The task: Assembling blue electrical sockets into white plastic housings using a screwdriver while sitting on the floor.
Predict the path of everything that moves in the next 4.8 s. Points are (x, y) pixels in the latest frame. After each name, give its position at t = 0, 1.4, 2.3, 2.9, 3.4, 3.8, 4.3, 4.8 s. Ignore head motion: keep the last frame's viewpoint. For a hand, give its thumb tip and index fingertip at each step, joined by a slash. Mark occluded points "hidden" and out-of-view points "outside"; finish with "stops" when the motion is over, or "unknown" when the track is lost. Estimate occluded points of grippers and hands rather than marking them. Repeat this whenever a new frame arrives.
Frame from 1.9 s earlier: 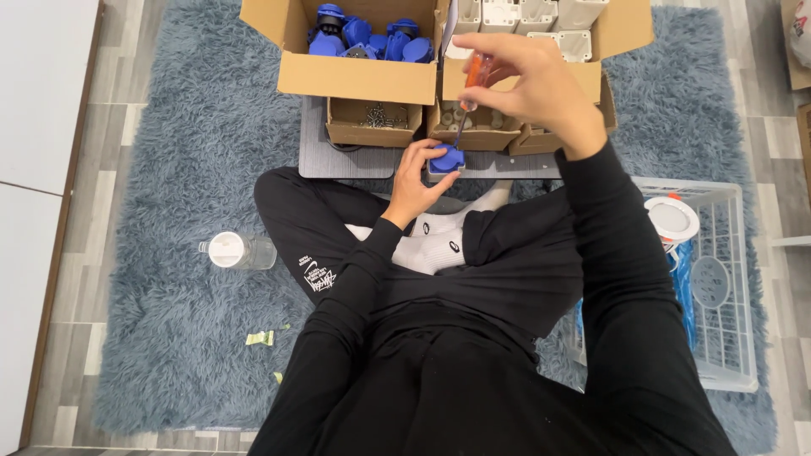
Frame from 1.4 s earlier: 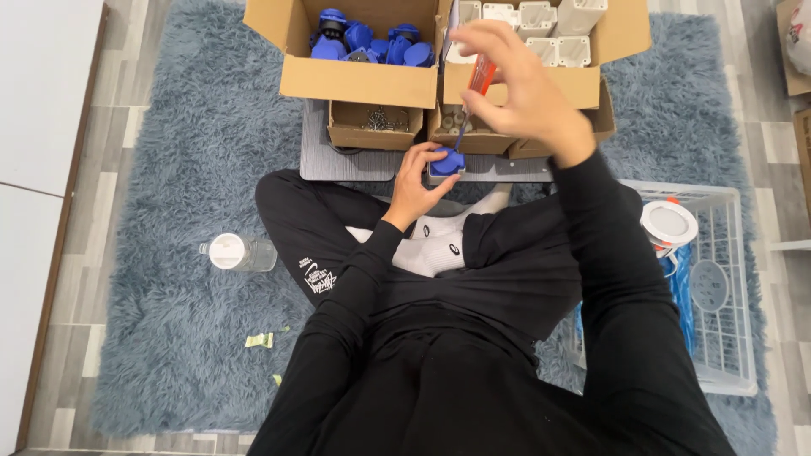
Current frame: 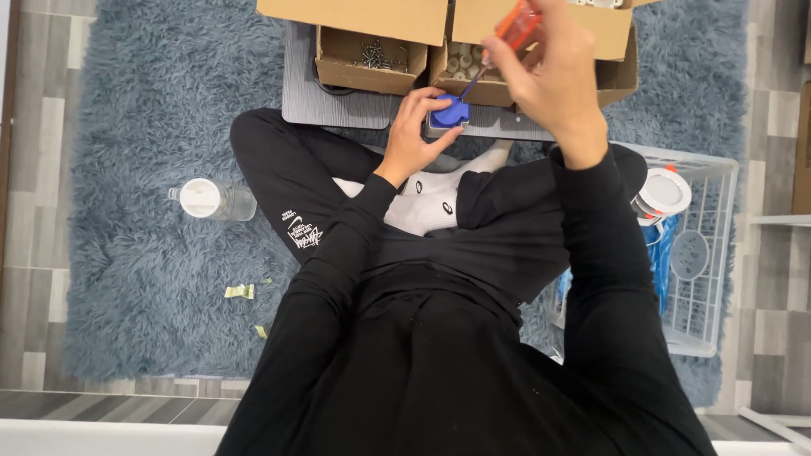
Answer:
orange-handled screwdriver: (499, 48) (483, 61) (516, 171) (558, 122) (525, 75) (528, 76) (526, 86) (526, 68)
left hand: (458, 130)/(447, 105) (435, 130)/(413, 93) (406, 163)/(415, 152) (454, 188)/(465, 151) (465, 131)/(468, 94) (468, 128)/(468, 103) stops
right hand: (490, 40)/outside (481, 64)/(509, 32) (543, 173)/(582, 154) (569, 119)/(630, 67) (553, 56)/(586, 21) (541, 76)/(566, 27) (509, 74)/(535, 17) (507, 67)/(536, 7)

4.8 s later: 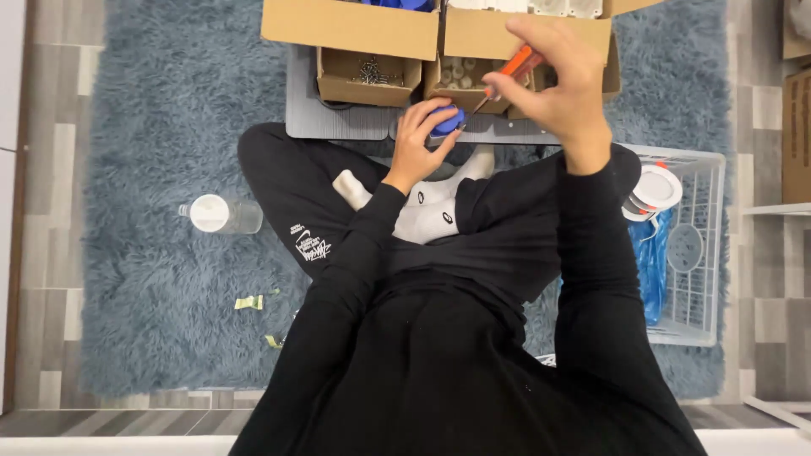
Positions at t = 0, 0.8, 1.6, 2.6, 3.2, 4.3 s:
orange-handled screwdriver: (504, 76) (497, 65) (491, 43) (469, 71) (462, 69) (456, 69)
blue socket in white housing: (446, 123) (438, 109) (420, 118) stops
left hand: (458, 134)/(455, 113) (453, 127)/(452, 104) (431, 136)/(427, 118) (434, 140)/(433, 118) stops
right hand: (487, 75)/(510, 22) (488, 77)/(509, 25) (470, 53)/(465, 4) (445, 78)/(463, 19) (443, 74)/(456, 25) (463, 84)/(451, 46)

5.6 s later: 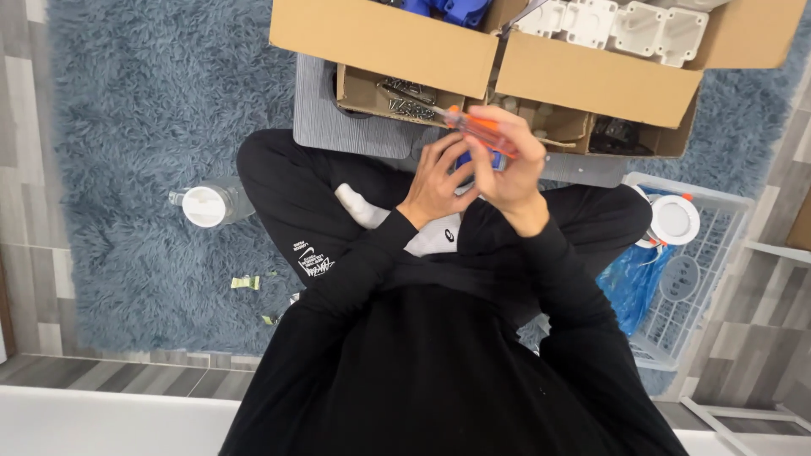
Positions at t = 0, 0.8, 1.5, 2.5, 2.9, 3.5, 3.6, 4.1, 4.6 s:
orange-handled screwdriver: (466, 124) (543, 151) (555, 174) (509, 186) (449, 158) (449, 140) (456, 137) (498, 159) (509, 172)
blue socket in white housing: (475, 165) (497, 160) (497, 160) (497, 160) (488, 152) (484, 154) (483, 151) (486, 154) (487, 159)
left hand: (485, 177)/(483, 161) (406, 143)/(407, 115) (430, 155)/(437, 146) (502, 200)/(525, 169) (455, 163)/(437, 115) (456, 147)/(419, 90) (461, 150)/(448, 103) (513, 201)/(520, 140) (510, 197)/(534, 142)
right hand: (463, 139)/(498, 124) (579, 160)/(623, 146) (591, 183)/(628, 168) (483, 195)/(532, 149) (474, 169)/(498, 143) (467, 168)/(486, 146) stops

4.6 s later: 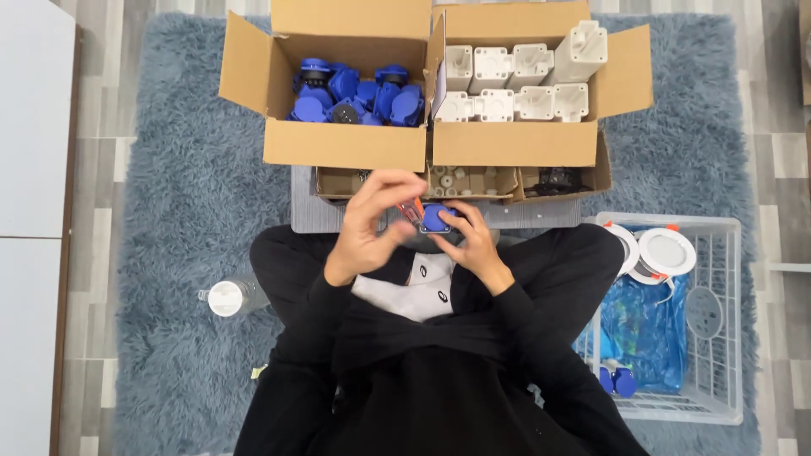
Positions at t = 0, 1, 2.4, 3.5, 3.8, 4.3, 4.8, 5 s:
orange-handled screwdriver: (411, 210) (422, 215) (427, 224) (432, 226) stops
left hand: (415, 227)/(423, 187) (437, 225)/(439, 194) (433, 228)/(445, 206) (436, 235)/(448, 210) (428, 228)/(447, 213) (425, 230)/(446, 214) (426, 232)/(446, 214) (438, 234)/(447, 215)

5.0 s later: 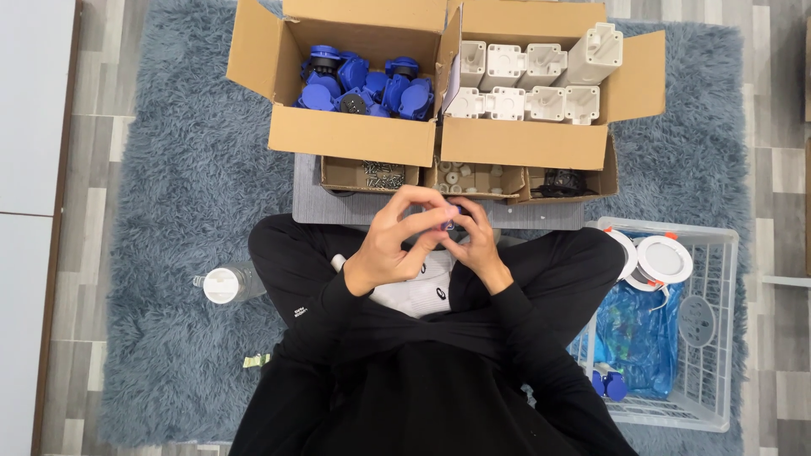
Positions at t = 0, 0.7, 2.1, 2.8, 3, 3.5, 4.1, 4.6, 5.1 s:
orange-handled screwdriver: (442, 223) (445, 225) (443, 222) (446, 223) (446, 223) (445, 225) (302, 187) (301, 170) (304, 172)
blue socket in white housing: (451, 222) (452, 225) (451, 216) (455, 224) (452, 216) (448, 221) (437, 214) stops
left hand: (446, 231)/(456, 212) (434, 228)/(456, 213) (450, 232)/(457, 209) (438, 228)/(458, 210) (448, 235)/(456, 211) (447, 229)/(459, 208) (348, 191)/(283, 170) (317, 170)/(272, 162) (323, 168)/(281, 167)

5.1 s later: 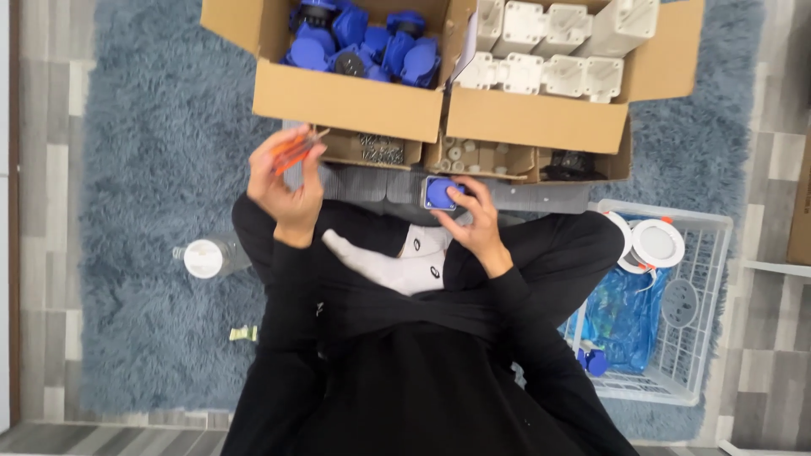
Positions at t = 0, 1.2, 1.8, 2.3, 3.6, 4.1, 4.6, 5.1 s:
orange-handled screwdriver: (299, 149) (349, 220) (351, 218) (324, 202) (342, 179) (353, 163) (371, 163) (380, 161)
left hand: (321, 144)/(272, 144) (359, 223)/(265, 199) (363, 222)/(269, 196) (332, 207)/(223, 185) (358, 182)/(264, 145) (372, 164)/(294, 122) (387, 167)/(321, 122) (404, 171)/(352, 127)
right hand: (434, 210)/(448, 188) (454, 215)/(451, 207) (456, 219)/(461, 212) (439, 213)/(442, 198) (426, 206)/(430, 210) (426, 206)/(432, 210) (429, 210)/(434, 214) (431, 211)/(438, 217)

